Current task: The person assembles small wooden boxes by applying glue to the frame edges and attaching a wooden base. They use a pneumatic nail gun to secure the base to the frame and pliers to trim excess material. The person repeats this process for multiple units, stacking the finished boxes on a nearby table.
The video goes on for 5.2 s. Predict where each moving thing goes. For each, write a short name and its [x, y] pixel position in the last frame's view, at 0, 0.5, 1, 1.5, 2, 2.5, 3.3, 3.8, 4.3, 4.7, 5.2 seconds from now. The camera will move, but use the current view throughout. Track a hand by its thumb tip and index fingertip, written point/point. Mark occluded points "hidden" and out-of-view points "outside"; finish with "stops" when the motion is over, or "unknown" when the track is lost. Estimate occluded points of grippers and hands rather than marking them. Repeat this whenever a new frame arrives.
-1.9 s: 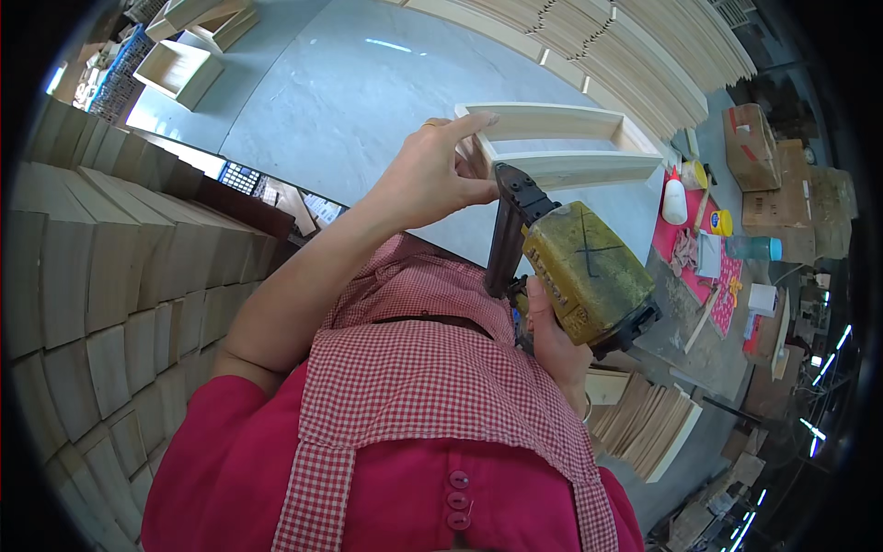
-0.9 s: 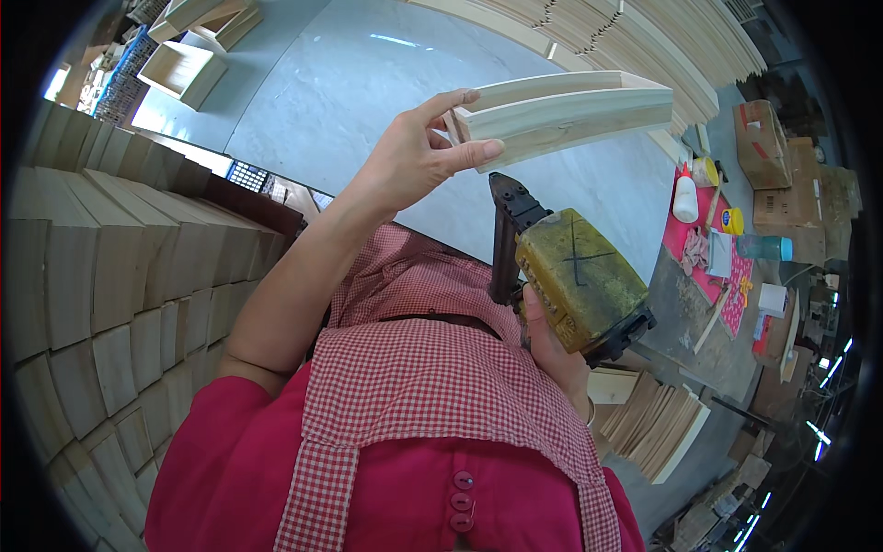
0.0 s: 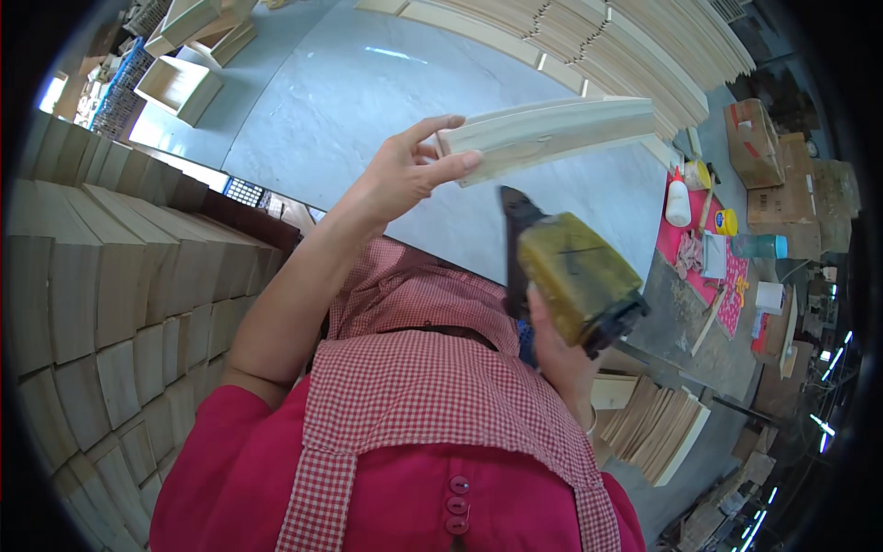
rectangular wooden box frame: [546, 135] [506, 182] [468, 154] [464, 147] [457, 156] [480, 155] stops
yellow pneumatic nail gun: [568, 273] [677, 287] stops
white glue bottle with red nozzle: [677, 200] [677, 200] [677, 200] [677, 200] [677, 200] [702, 206] [472, 166] [467, 149] [472, 114] [520, 133] [531, 138]
left hand: [478, 153]/[461, 133] [401, 145]/[429, 206] [360, 125]/[378, 184] [373, 153]/[373, 163] [355, 157]/[353, 158] [444, 199]/[444, 193] [488, 243]/[490, 212] [487, 244]/[488, 217] [485, 243]/[494, 210] [483, 244]/[493, 209] unknown
right hand: [532, 300]/[562, 280] [663, 321]/[688, 307] [673, 299]/[687, 296] [566, 166]/[563, 165] [631, 181]/[645, 174] [699, 204]/[713, 221] [472, 177]/[509, 133] [465, 162]/[500, 119] [466, 122]/[505, 89] [515, 137]/[556, 113] [525, 141]/[567, 121]

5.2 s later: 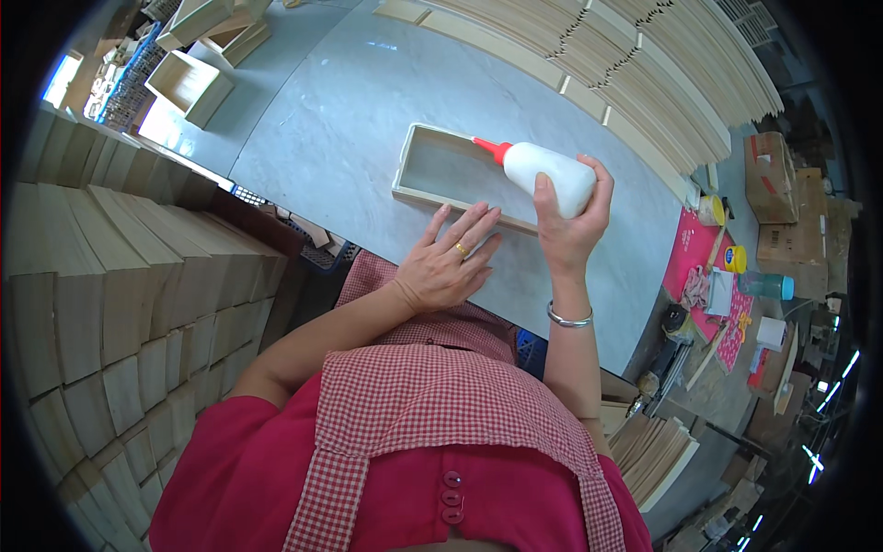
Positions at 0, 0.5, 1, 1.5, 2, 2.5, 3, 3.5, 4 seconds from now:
white glue bottle with red nozzle: [545, 175] [607, 208] [640, 235] [639, 278] [516, 238] [518, 236] [593, 276] [630, 299] [687, 249]
right hand: [539, 177]/[584, 158] [602, 208]/[642, 197] [636, 235]/[672, 231] [634, 279]/[672, 271] [511, 246]/[556, 216] [511, 241]/[558, 214] [591, 279]/[630, 266] [630, 300]/[663, 295] [683, 253]/[701, 271]

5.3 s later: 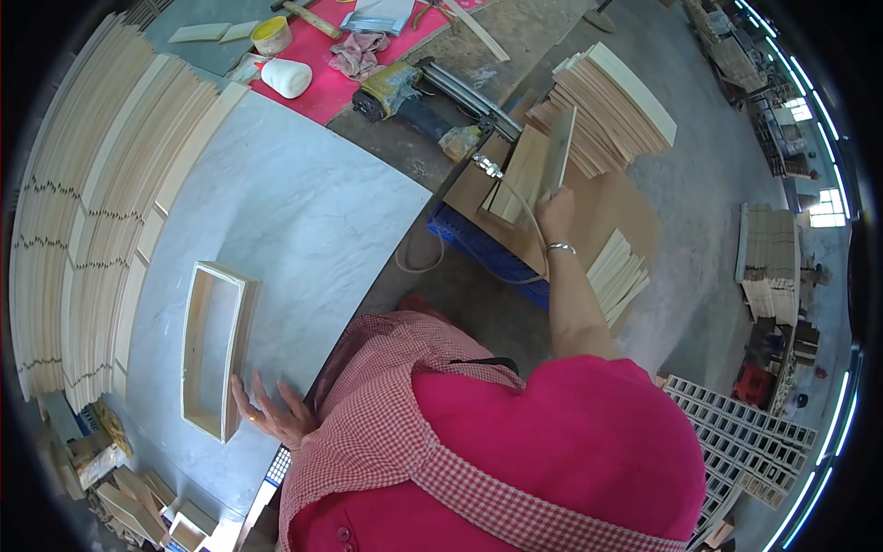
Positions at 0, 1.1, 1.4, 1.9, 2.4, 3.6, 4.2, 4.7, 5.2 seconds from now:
thin wooden base panel with a knot: [557, 155] [209, 342] [200, 357] [210, 355] stops
left hand: [274, 384]/[253, 371] [203, 425]/[188, 399] [197, 439]/[184, 415] [236, 429]/[226, 427] [234, 429]/[228, 430] [233, 434]/[226, 435] [233, 438]/[219, 444] [254, 309]/[221, 311] [254, 312]/[221, 312]
right hand: [539, 197]/[551, 195] [275, 273]/[197, 261] [255, 285]/[180, 281] [245, 288]/[182, 284] [251, 291]/[194, 284] [261, 268]/[263, 262] [243, 258]/[242, 252] [213, 264]/[220, 258] [215, 267]/[215, 261]

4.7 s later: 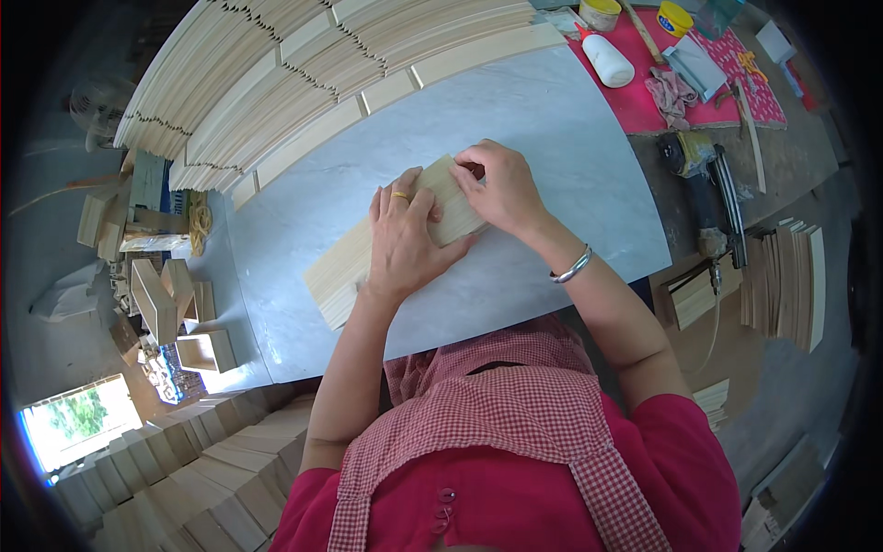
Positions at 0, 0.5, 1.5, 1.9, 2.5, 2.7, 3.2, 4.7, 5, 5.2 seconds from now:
yellow pneumatic nail gun: [693, 160] [693, 160] [693, 160] [693, 160] [693, 160] [693, 160] [693, 160] [696, 152] [700, 150] [639, 177]
thin wooden base panel with a knot: [393, 240] [391, 243] [403, 262] [404, 261] [401, 262] [402, 261] [403, 267] [407, 267] stops
left hand: [466, 238]/[433, 216] [463, 240]/[433, 218] [470, 247]/[434, 232] [466, 247]/[434, 233] [467, 247]/[434, 235] [470, 246]/[436, 233] [475, 242]/[438, 227] [479, 235]/[444, 219] [480, 229]/[446, 207] [483, 231]/[447, 203]
right hand: [454, 169]/[461, 169] [454, 173]/[457, 168] [501, 230]/[510, 230] [501, 225]/[510, 229] [455, 212]/[454, 179] [481, 241]/[483, 205] [660, 188]/[668, 170] [693, 195]/[718, 166] [688, 196]/[699, 182] [623, 234]/[637, 209]

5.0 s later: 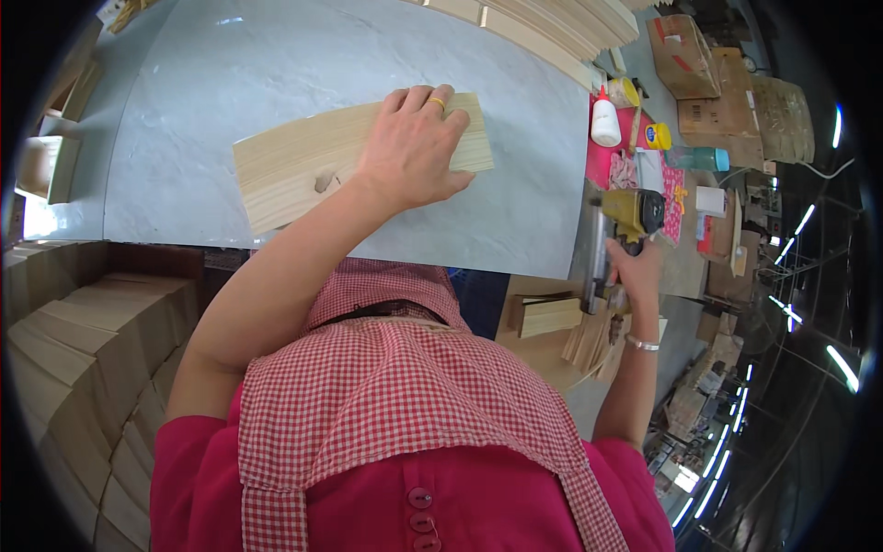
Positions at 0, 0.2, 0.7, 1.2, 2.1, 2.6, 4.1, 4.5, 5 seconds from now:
yellow pneumatic nail gun: [626, 221] [597, 210] [575, 194] [570, 161] [562, 106] [558, 100] [557, 165] [488, 192] [475, 198]
thin wooden base panel with a knot: [363, 157] [363, 159] [362, 164] [364, 164] [365, 164] [363, 165] [398, 129] [405, 120] [401, 120]
left hand: [463, 165]/[448, 127] [464, 168]/[452, 124] [466, 172]/[458, 124] [466, 173]/[459, 124] [467, 174]/[458, 128] [467, 178]/[457, 130] [345, 180]/[328, 141] [338, 192]/[322, 149] [342, 191]/[325, 143]
right hand: [606, 243]/[616, 239] [578, 239]/[591, 229] [550, 222]/[567, 218] [546, 185]/[565, 187] [541, 135]/[560, 139] [541, 129]/[557, 135] [533, 200]/[549, 190] [461, 240]/[479, 215] [442, 249]/[461, 224]

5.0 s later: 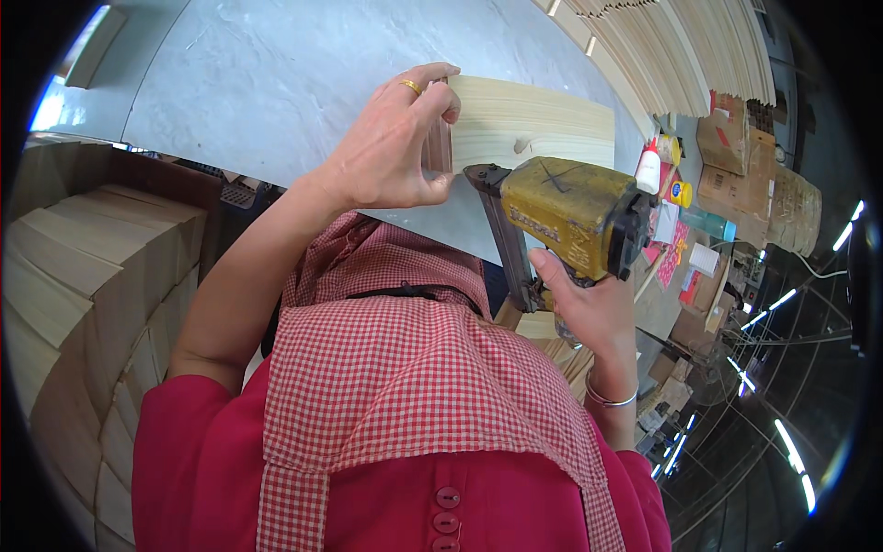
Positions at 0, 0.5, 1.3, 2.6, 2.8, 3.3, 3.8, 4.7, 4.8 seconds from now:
rectangular wooden box frame: [441, 138] [441, 136] [444, 130] [429, 118] [428, 118] [476, 122] [529, 131] [521, 123] [520, 122]
yellow pneumatic nail gun: [563, 218] [558, 176] [573, 98] [631, 118] [630, 115] [646, 148] [659, 200] [611, 189] [609, 188]
thin wooden base panel with a knot: [531, 127] [526, 118] [507, 127] [528, 129] [527, 130] [509, 128] [540, 175] [515, 156] [514, 155]
left hand: [436, 166]/[443, 114] [443, 169]/[455, 99] [453, 124]/[403, 80] [496, 161]/[519, 119] [496, 161]/[519, 120] [505, 159]/[490, 70] [494, 185]/[490, 104] [473, 158]/[478, 91] [473, 158]/[478, 91]
right hand: [533, 257]/[545, 237] [529, 218]/[549, 193] [557, 140]/[570, 123] [616, 148]/[630, 147] [617, 146]/[628, 142] [627, 169]/[638, 176] [634, 216]/[641, 218] [586, 235]/[609, 201] [586, 234]/[607, 200]

